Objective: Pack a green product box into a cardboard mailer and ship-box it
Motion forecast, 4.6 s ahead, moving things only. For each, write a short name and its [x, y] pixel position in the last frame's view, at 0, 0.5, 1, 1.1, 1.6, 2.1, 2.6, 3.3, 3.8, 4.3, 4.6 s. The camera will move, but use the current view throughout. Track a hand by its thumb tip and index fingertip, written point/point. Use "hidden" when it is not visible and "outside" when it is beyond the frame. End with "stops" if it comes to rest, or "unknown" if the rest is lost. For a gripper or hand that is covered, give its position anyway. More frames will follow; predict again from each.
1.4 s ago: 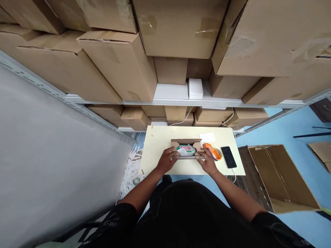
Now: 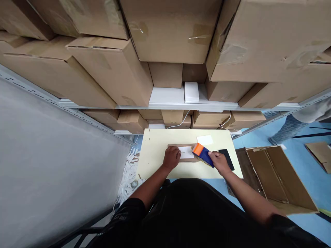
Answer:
small cardboard mailer box: [184, 153] [182, 156] [183, 157] [184, 158] [187, 159] [187, 157] stops
orange and blue tape dispenser: [203, 154] [186, 151] [182, 153] [182, 153] [185, 155] [184, 155] [193, 153] [212, 156] [215, 165] [208, 154] [210, 154]
left hand: [180, 152]/[182, 153] [175, 149]/[175, 150] [170, 152]/[172, 153] [169, 153]/[170, 153] [166, 158]/[167, 159] [176, 165]/[171, 147] [181, 165]/[178, 147] [180, 165]/[177, 146] [180, 165]/[177, 146] [177, 154]/[174, 149] [176, 157]/[174, 151]
right hand: [208, 153]/[213, 161] [186, 149]/[194, 155] [180, 150]/[189, 155] [180, 150]/[189, 155] [182, 152]/[192, 157] [182, 151]/[189, 155] [191, 149]/[200, 154] [210, 151]/[217, 154] [214, 156]/[219, 164] [207, 157]/[208, 156] [200, 157]/[200, 158]

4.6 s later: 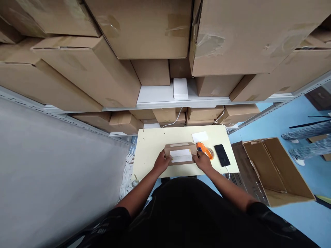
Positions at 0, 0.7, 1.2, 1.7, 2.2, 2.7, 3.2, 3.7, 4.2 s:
orange and blue tape dispenser: [205, 150] [205, 150] [205, 150] [204, 152] [198, 175] [198, 185] [192, 187] hidden hidden
left hand: [170, 157]/[168, 150] [164, 154]/[163, 151] [164, 156]/[164, 152] [191, 145]/[191, 142] [198, 164]/[195, 165] [199, 154]/[199, 152] [195, 150]/[199, 146] [165, 169]/[176, 154] [182, 167]/[182, 150]
right hand: [194, 155]/[194, 156] [196, 158]/[195, 154] [201, 165]/[201, 162] [205, 161]/[206, 159] [201, 174]/[201, 183] [205, 180]/[199, 185] [197, 179]/[192, 184] unknown

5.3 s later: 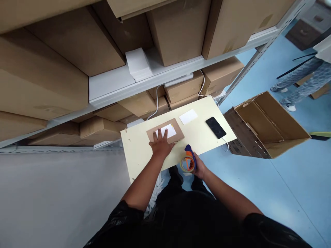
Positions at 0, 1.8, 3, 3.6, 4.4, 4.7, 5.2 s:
small cardboard mailer box: [165, 134] [168, 135] [171, 134] [168, 136] [168, 146] [166, 142] [165, 140]
orange and blue tape dispenser: [188, 160] [187, 157] hidden [196, 136] stops
left hand: [175, 143]/[166, 131] [173, 150]/[161, 136] [178, 149]/[174, 134] [171, 144]/[168, 135] [148, 145]/[151, 150] [148, 141]/[149, 143] [149, 141]/[149, 139]

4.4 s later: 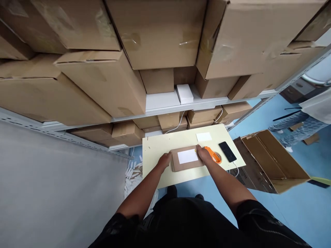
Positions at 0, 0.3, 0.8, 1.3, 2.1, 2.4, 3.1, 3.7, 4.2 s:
white shipping label: [204, 137] [204, 137] [204, 137] [204, 137] [203, 136] [204, 135] [202, 136] [198, 135] [193, 141]
left hand: [173, 153]/[173, 158] [174, 149]/[173, 151] [177, 149]/[176, 147] [205, 139]/[206, 136] [205, 139]/[204, 138] [202, 137]/[203, 137] [203, 136]/[202, 133] [200, 132]/[199, 135] [195, 138]/[193, 137]
right hand: [197, 144]/[197, 151] [200, 145]/[200, 150] [207, 152]/[209, 155] [224, 151]/[224, 155] [225, 145]/[224, 148] [223, 144]/[222, 147] [211, 136]/[208, 133] [206, 139]/[202, 134] [205, 139]/[200, 136]

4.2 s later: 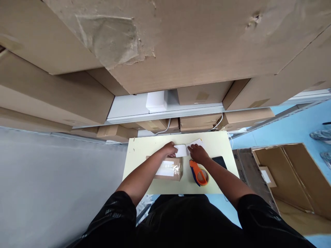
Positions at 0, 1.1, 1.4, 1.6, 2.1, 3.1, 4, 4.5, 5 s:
white shipping label: [180, 151] [172, 145] [162, 144] [156, 150] [135, 168] [130, 179] [154, 169] [159, 170] [166, 164]
left hand: [178, 152]/[177, 149] [165, 146]/[164, 152] [151, 161]/[154, 164] [139, 183]/[146, 176] [80, 223]/[100, 206] [113, 206]/[119, 202] unknown
right hand: [192, 153]/[189, 147] [190, 150]/[187, 144] [170, 154]/[167, 154] [144, 169]/[149, 164] [95, 203]/[111, 191] [109, 208]/[118, 204] [145, 188]/[152, 184] [155, 188]/[159, 183] [169, 175]/[169, 176]

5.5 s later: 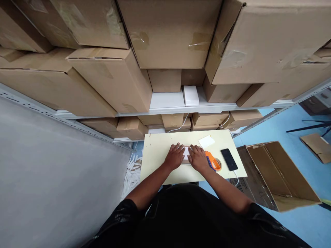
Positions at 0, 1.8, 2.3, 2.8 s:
small cardboard mailer box: [186, 155] [254, 153] [324, 179] [312, 164]
white shipping label: [186, 152] [266, 155] outside [327, 162]
left hand: [183, 156]/[185, 149] [244, 147]/[237, 143] [323, 160]/[314, 161] [321, 149]/[311, 148]
right hand: [189, 155]/[189, 148] [302, 180]/[278, 167] outside unknown

